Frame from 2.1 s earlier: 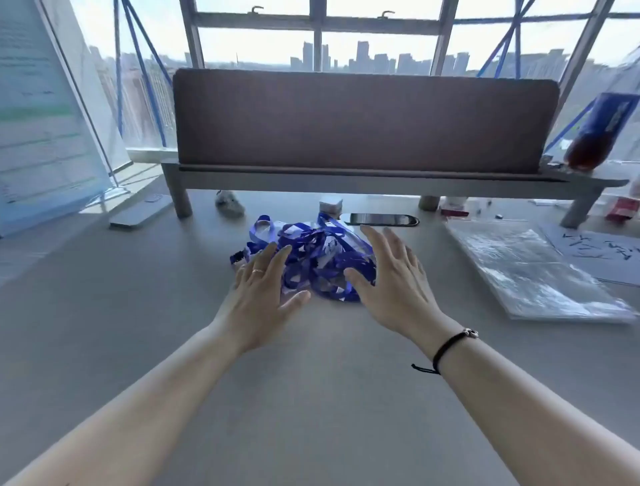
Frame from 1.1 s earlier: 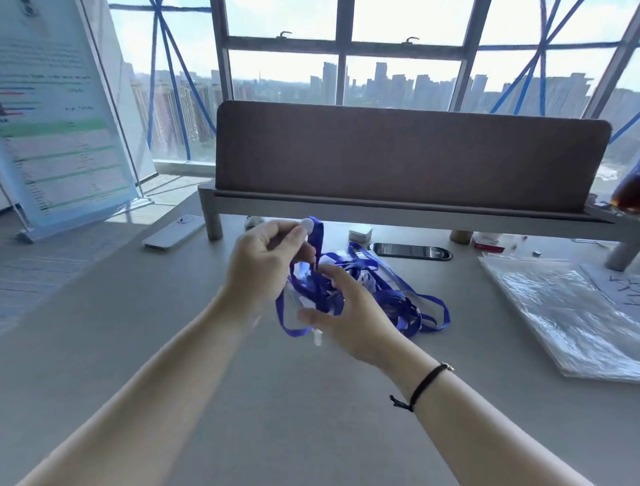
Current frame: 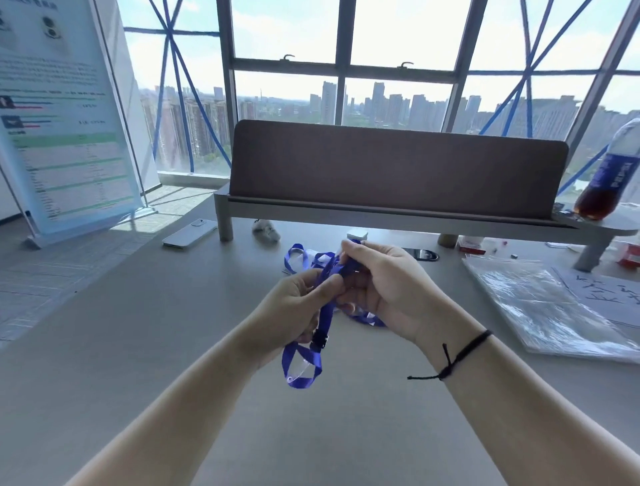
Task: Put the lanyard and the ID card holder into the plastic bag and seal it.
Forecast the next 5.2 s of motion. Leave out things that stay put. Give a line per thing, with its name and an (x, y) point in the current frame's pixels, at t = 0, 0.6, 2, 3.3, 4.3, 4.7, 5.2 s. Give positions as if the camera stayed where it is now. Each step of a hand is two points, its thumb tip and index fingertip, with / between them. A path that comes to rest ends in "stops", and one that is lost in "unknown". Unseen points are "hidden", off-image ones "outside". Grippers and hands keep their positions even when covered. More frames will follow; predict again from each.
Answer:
blue lanyard: (320, 321) (356, 395) (336, 399) stops
clear ID card holder: hidden (320, 301) (339, 357) (338, 364) stops
clear zip plastic bag: (540, 304) (540, 304) (540, 304) (540, 304) (507, 321) (487, 321) (433, 324)
left hand: (338, 274)/(347, 289) (331, 386)/(328, 389) (315, 366)/(313, 365) (527, 341)/(520, 322) (478, 304)/(492, 316) (453, 275)/(454, 272) (381, 328)/(383, 330)
right hand: (341, 244)/(342, 264) (391, 396)/(411, 409) (363, 386)/(358, 383) (541, 337)/(542, 341) (499, 344)/(504, 350) (518, 388)/(531, 394) (510, 384)/(511, 370)

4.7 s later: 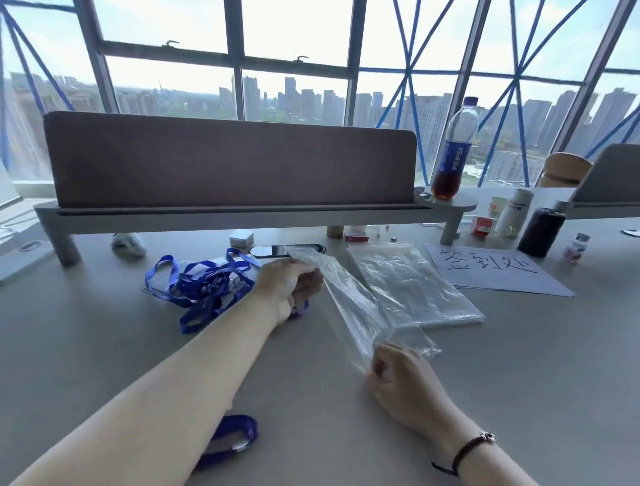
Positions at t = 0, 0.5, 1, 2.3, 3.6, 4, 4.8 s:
blue lanyard: (228, 439) (228, 439) (228, 439) (228, 439) (170, 431) (174, 405) (271, 368)
clear zip plastic bag: (358, 309) (304, 325) (341, 392) (313, 379) (325, 369) (321, 366) (307, 363)
left hand: (314, 271)/(315, 268) (228, 346)/(230, 348) (249, 452)/(217, 474) (221, 400)/(232, 390) (137, 400)/(168, 410) (165, 372)/(161, 379) (266, 345)/(276, 348)
right hand: (374, 374)/(383, 378) (368, 371)/(368, 358) (240, 368)/(254, 355) (266, 398)/(245, 381) (293, 362)/(285, 363) (290, 368)/(282, 367) (260, 370)/(248, 371)

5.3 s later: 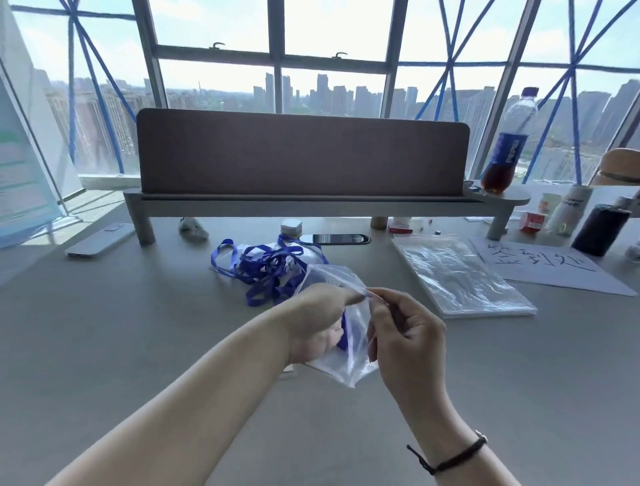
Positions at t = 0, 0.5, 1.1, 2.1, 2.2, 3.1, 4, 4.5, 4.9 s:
blue lanyard: (343, 333) (325, 329) (315, 331) hidden hidden (358, 319) (337, 358) (295, 405) (287, 428)
clear ID card holder: (288, 371) (288, 371) (233, 373) (297, 330) (299, 327) (354, 348) (318, 346) (277, 374) (268, 401)
clear zip plastic bag: (342, 323) (327, 325) (331, 327) (324, 329) (326, 325) (360, 321) (294, 325) (289, 315) (279, 325)
left hand: (367, 297)/(375, 303) (256, 334)/(254, 329) (234, 403)/(220, 348) (282, 317)/(285, 289) (288, 316)/(287, 295) (348, 325)/(313, 319) (297, 245)/(304, 258) (300, 203)/(301, 211) (283, 204)/(283, 225)
right hand: (377, 301)/(364, 300) (351, 304)/(338, 305) (331, 313)/(321, 314) (339, 299)/(329, 300) (342, 297)/(331, 298) (390, 292)/(378, 291) (307, 267)/(310, 256) (296, 201)/(325, 216) (280, 202)/(300, 222)

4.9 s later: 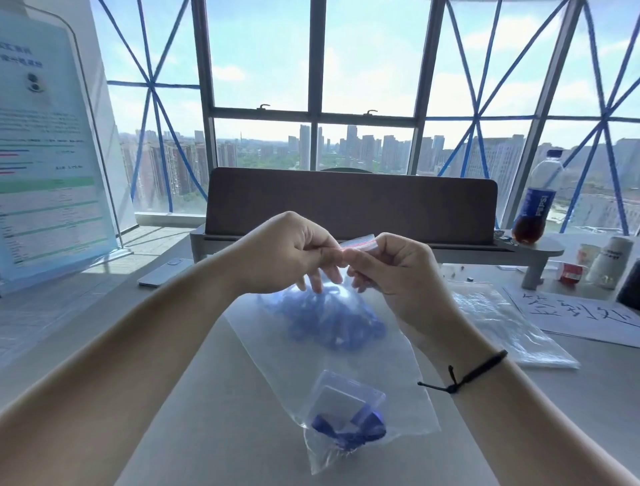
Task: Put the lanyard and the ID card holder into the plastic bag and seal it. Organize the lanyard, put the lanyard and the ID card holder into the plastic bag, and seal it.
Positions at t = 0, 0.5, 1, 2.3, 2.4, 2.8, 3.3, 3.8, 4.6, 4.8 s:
blue lanyard: (352, 431) (353, 435) (318, 388) (135, 396) (114, 397) (103, 393) (99, 386) (53, 384) stops
clear ID card holder: (342, 403) (355, 402) (330, 377) (151, 367) (126, 365) (105, 362) (87, 357) stops
clear zip plastic bag: (338, 351) (353, 342) (323, 299) (173, 342) (150, 339) (121, 340) (110, 329) (119, 332) stops
left hand: (343, 253)/(342, 269) (290, 260)/(287, 273) (316, 360)/(320, 347) (98, 371)/(94, 372) (69, 369)/(61, 371) (37, 363)/(25, 357) (39, 363)/(30, 367) (117, 352)/(108, 342) (305, 341)/(295, 318) (297, 332)/(297, 334)
right hand: (345, 253)/(355, 268) (389, 248)/(401, 262) (373, 216)/(372, 227) (236, 268)/(239, 273) (210, 269)/(213, 274) (178, 279)/(202, 279) (86, 381)/(88, 354) (177, 366)/(176, 342) (333, 355)/(336, 335) (326, 353)/(325, 334)

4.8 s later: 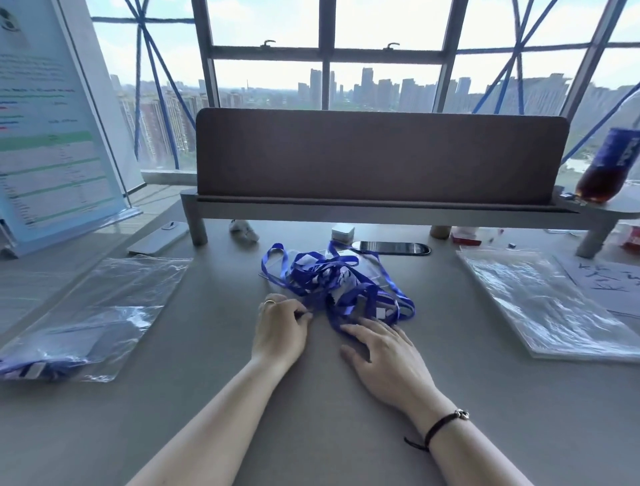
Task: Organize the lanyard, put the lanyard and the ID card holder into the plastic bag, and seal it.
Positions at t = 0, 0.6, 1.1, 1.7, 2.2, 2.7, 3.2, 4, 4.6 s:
blue lanyard: (315, 299) (287, 287) (264, 327) (252, 282) (266, 272) (261, 333) (252, 383) (266, 382) (276, 382)
tangled pile of blue lanyards: (338, 284) (338, 284) (338, 284) (338, 284) (338, 284) (338, 284) (357, 302) (347, 304) (342, 306)
left hand: (308, 313)/(308, 316) (273, 256)/(280, 258) (264, 317)/(269, 319) (258, 311)/(243, 321) (262, 340)/(249, 342) (220, 312)/(241, 303) (232, 306)/(245, 300) (216, 337)/(227, 322) (258, 300)/(267, 284)
right hand: (344, 343)/(342, 318) (341, 344)/(344, 315) (308, 363)/(317, 314) (293, 224)/(292, 237) (312, 169)/(303, 206) (302, 304)/(274, 289) (284, 344)/(267, 340) (337, 178)/(328, 178) (228, 329)/(240, 279)

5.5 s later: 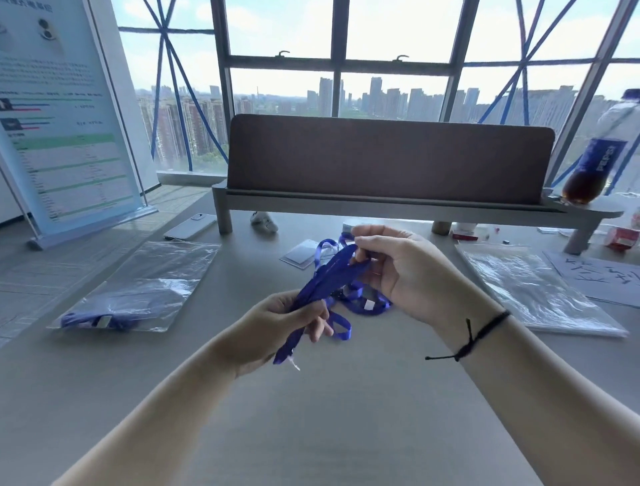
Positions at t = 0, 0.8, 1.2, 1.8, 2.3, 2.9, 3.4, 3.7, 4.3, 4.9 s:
blue lanyard: (322, 291) (344, 387) (326, 391) stops
clear ID card holder: (300, 253) (300, 253) (300, 253) (299, 253) (247, 273) (290, 347) (340, 384) (358, 385) hidden hidden
left hand: (323, 305)/(325, 322) (306, 380)/(319, 368) (293, 337)/(303, 333) (268, 281)/(272, 275) (240, 277)/(247, 268) (260, 350)/(277, 344) (310, 377)/(319, 376) (353, 355)/(359, 355) (492, 327)/(493, 323) (504, 307)/(505, 314)
right hand: (355, 244)/(349, 235) (380, 392)/(380, 399) (397, 349)/(396, 350) (290, 272)/(300, 266) (254, 293)/(249, 290) (303, 347)/(307, 343) (361, 400)/(356, 375) (395, 367)/(393, 354) (507, 326)/(517, 314) (529, 319)/(522, 322)

